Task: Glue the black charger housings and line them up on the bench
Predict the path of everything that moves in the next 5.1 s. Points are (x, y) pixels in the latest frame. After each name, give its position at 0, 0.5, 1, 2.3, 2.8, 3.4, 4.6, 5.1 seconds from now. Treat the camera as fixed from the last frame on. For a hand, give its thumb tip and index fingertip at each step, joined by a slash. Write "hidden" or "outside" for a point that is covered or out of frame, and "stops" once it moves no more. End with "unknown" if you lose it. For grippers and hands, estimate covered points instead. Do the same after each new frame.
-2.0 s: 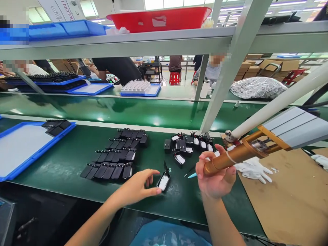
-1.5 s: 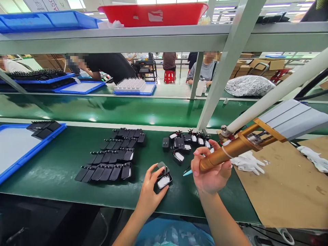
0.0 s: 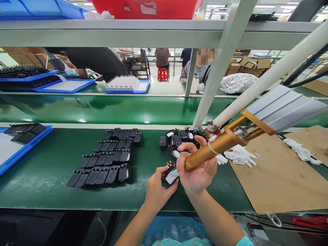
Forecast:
gold glue dispenser: (225, 141) (227, 141) (230, 138) (232, 140) (232, 140) (232, 140) stops
black charger housing: (171, 176) (173, 176) (164, 172) (168, 173) (168, 174) (169, 176) (151, 176) (129, 175)
left hand: (174, 179)/(169, 169) (176, 179)/(173, 169) (170, 172)/(170, 162) (172, 176)/(171, 166) (170, 177)/(174, 167) (166, 180)/(173, 162) (154, 174)/(151, 166) (131, 174)/(127, 164)
right hand: (215, 155)/(198, 139) (220, 159)/(198, 141) (224, 152)/(207, 137) (226, 152)/(210, 139) (226, 151)/(209, 139) (226, 151)/(210, 139) (227, 149)/(210, 136) (228, 150)/(210, 136)

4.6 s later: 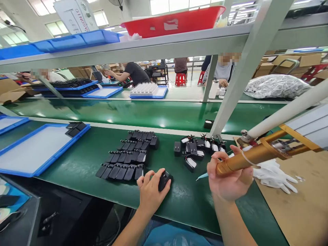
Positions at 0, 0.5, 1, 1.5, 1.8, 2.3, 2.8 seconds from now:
black charger housing: (164, 180) (144, 176) hidden hidden hidden hidden hidden
left hand: (166, 178)/(164, 170) (146, 175)/(143, 165) (145, 161)/(136, 149) (139, 154)/(134, 140) (148, 147)/(147, 129) (154, 147)/(150, 129) (160, 140)/(159, 135)

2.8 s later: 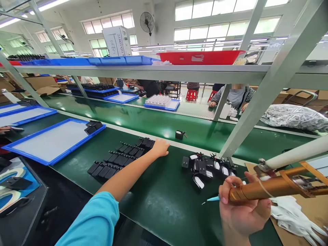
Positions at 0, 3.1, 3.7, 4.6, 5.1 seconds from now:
black charger housing: hidden (116, 140) (149, 152) (120, 145) hidden
black charger housing: (179, 135) (179, 135) (179, 135) (179, 135) (136, 111)
left hand: (168, 151)/(168, 146) (118, 140)/(117, 137) (145, 148)/(152, 147) (120, 147)/(119, 144) (135, 120)/(134, 119)

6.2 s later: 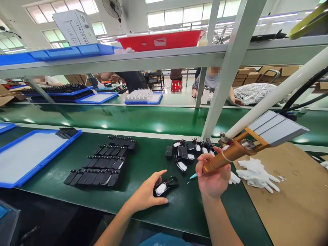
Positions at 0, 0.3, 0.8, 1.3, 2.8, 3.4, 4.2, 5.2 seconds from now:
gold glue dispenser: (233, 152) (224, 154) (206, 156) (198, 160) (208, 159) (257, 132) (237, 122) (237, 122)
black charger housing: (162, 188) (163, 187) (161, 187) (163, 189) (170, 183) (178, 172) (167, 164) (167, 164)
black metal tweezers: (197, 174) (197, 174) (197, 174) (197, 174) (197, 174) (197, 174) (191, 178) (181, 177)
left hand: (166, 200)/(167, 171) (166, 201)/(176, 180) (168, 193)/(167, 181) (172, 194)/(170, 183) (176, 188)/(175, 178) (178, 180)/(182, 168) (172, 170)/(174, 158) (167, 169)/(176, 161)
right hand: (228, 163)/(214, 149) (229, 165)/(213, 150) (227, 171)/(207, 152) (220, 173)/(200, 158) (222, 175)/(205, 152) (234, 146)/(236, 139) (198, 177)/(195, 177) (189, 181)/(181, 175)

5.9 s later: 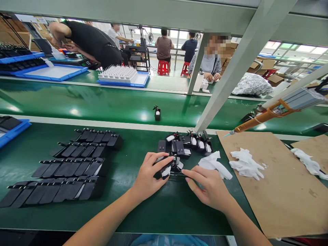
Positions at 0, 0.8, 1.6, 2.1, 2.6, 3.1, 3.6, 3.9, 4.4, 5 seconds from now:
black charger housing: (164, 169) (148, 149) (138, 145) (141, 145) (156, 162) (166, 169) (171, 177) stops
black charger housing: (157, 115) (157, 115) (126, 111) (146, 131) (155, 138) stops
black metal tweezers: (182, 174) (187, 181) hidden hidden (188, 176) (190, 175) (191, 180) (190, 181) (190, 182) (193, 180)
left hand: (165, 169)/(174, 158) (155, 154)/(152, 140) (143, 146)/(140, 135) (147, 147)/(143, 136) (163, 166)/(161, 149) (170, 176)/(172, 160) (175, 184)/(178, 168) stops
right hand: (190, 180)/(183, 173) (194, 180)/(188, 180) (127, 114)/(128, 110) (153, 142)/(145, 133) (193, 175)/(190, 171) (196, 177)/(188, 172) (186, 181)/(178, 176) (185, 182)/(177, 177) (185, 186)/(177, 180) (193, 182)/(185, 178)

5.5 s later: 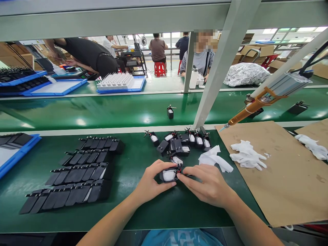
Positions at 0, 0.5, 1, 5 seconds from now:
black charger housing: (170, 175) (170, 175) (164, 173) (112, 170)
black metal tweezers: (187, 174) (186, 175) (194, 165) hidden
left hand: (174, 182)/(176, 165) (175, 182)/(177, 166) (167, 182)/(168, 168) (114, 171)/(110, 156)
right hand: (188, 180)/(180, 176) (185, 180)/(177, 175) (199, 168)/(192, 164) (175, 209)/(169, 198)

